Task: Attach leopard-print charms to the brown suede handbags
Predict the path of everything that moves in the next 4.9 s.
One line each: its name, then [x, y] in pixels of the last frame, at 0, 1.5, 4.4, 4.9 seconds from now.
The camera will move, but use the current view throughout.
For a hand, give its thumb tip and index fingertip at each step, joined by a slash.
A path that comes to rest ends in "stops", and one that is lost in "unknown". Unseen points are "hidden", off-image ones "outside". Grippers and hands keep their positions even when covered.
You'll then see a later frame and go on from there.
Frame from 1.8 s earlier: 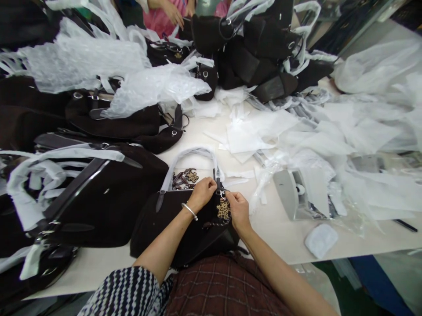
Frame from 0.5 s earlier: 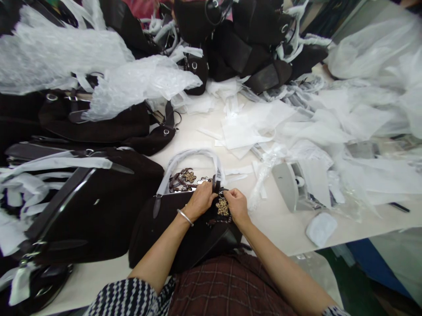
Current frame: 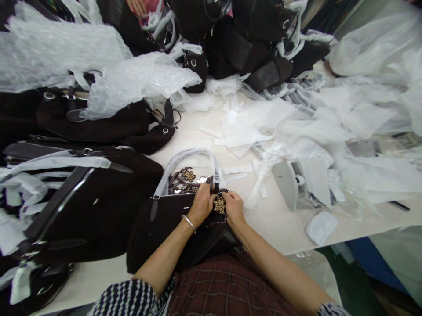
brown suede handbag with wrapped handles: [178, 232] [170, 242] outside outside
leopard-print flower charm: [220, 205] [222, 218] [213, 221] [213, 221]
right hand: [223, 192]/[226, 199] [218, 201]/[220, 206] unknown

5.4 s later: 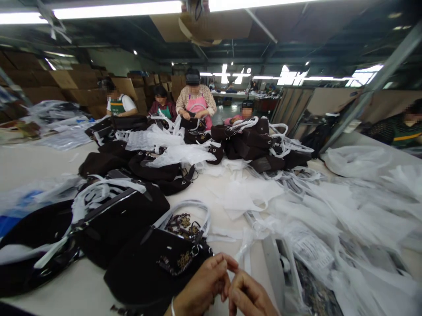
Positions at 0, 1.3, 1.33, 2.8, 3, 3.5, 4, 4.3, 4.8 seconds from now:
brown suede handbag with wrapped handles: [155, 270] [158, 257] [158, 258] [158, 255] [158, 255] [158, 256] [158, 252] [158, 251] [158, 255]
left hand: [228, 257]/[236, 266] [194, 261]/[191, 255] [195, 261]/[191, 255] [194, 253]/[194, 258] [194, 250]/[193, 258] [193, 251]/[192, 258] [190, 250]/[190, 257] [187, 247]/[189, 250] [192, 254]/[192, 255]
right hand: [234, 289]/[231, 305] [203, 245]/[206, 249] [202, 246]/[205, 250] [196, 256]/[194, 256] [197, 256]/[193, 255] [196, 257]/[194, 256] [194, 253]/[191, 253] [196, 252]/[193, 253] [197, 253]/[196, 257]

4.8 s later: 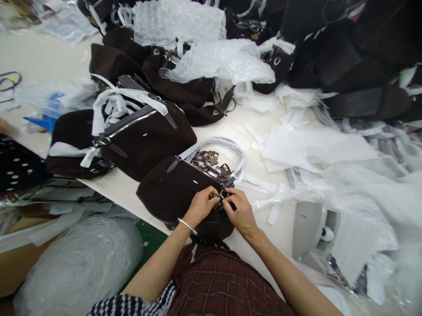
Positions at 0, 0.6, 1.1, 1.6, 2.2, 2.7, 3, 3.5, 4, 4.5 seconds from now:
left hand: [218, 198]/[219, 198] [215, 195]/[221, 198] [217, 193]/[218, 200] [214, 189]/[214, 193] [212, 190]/[216, 186] [217, 190]/[224, 185] [217, 192]/[224, 189] [215, 192]/[219, 195] [221, 193]/[223, 195] [223, 191]/[223, 195]
right hand: [226, 200]/[224, 203] [223, 199]/[220, 202] [222, 197]/[220, 200] [223, 196]/[221, 196] [229, 190]/[229, 189] [231, 191]/[230, 189] [230, 193]/[230, 191] [228, 196]/[226, 193] [226, 194]/[224, 196] [228, 193]/[228, 194]

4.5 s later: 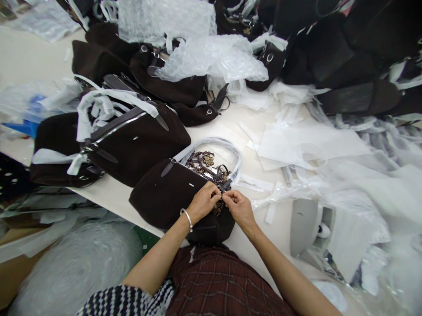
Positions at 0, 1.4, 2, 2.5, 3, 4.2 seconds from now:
brown suede handbag with wrapped handles: [179, 200] [180, 201] [177, 206] [173, 198] [169, 190] [177, 203]
left hand: [219, 194]/[219, 198] [227, 192]/[230, 192] [236, 199]/[234, 206] unknown
right hand: [225, 195]/[224, 196] [232, 195]/[232, 198] [241, 208]/[230, 203] unknown

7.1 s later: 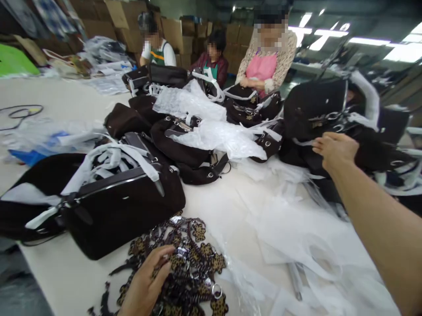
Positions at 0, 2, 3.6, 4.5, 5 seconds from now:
left hand: [168, 263]/[172, 250] [91, 299]/[101, 276] outside/[155, 307] outside unknown
right hand: [323, 129]/[312, 131] [226, 294]/[221, 275] [243, 154]/[259, 158] outside unknown

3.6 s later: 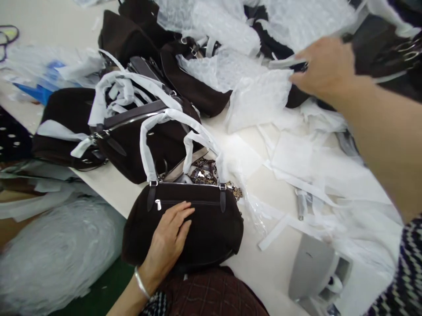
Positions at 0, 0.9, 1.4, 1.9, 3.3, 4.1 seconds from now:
brown suede handbag with wrapped handles: [185, 224] [189, 246] outside [121, 288] [167, 260] [166, 258]
left hand: [188, 222]/[195, 211] [213, 273]/[223, 254] outside [46, 261]/[62, 228] [200, 229]/[204, 223] [198, 239]/[198, 224]
right hand: [296, 75]/[310, 85] [235, 241]/[232, 221] outside [249, 254]/[229, 220] [233, 229]/[227, 219] [263, 263]/[257, 260]

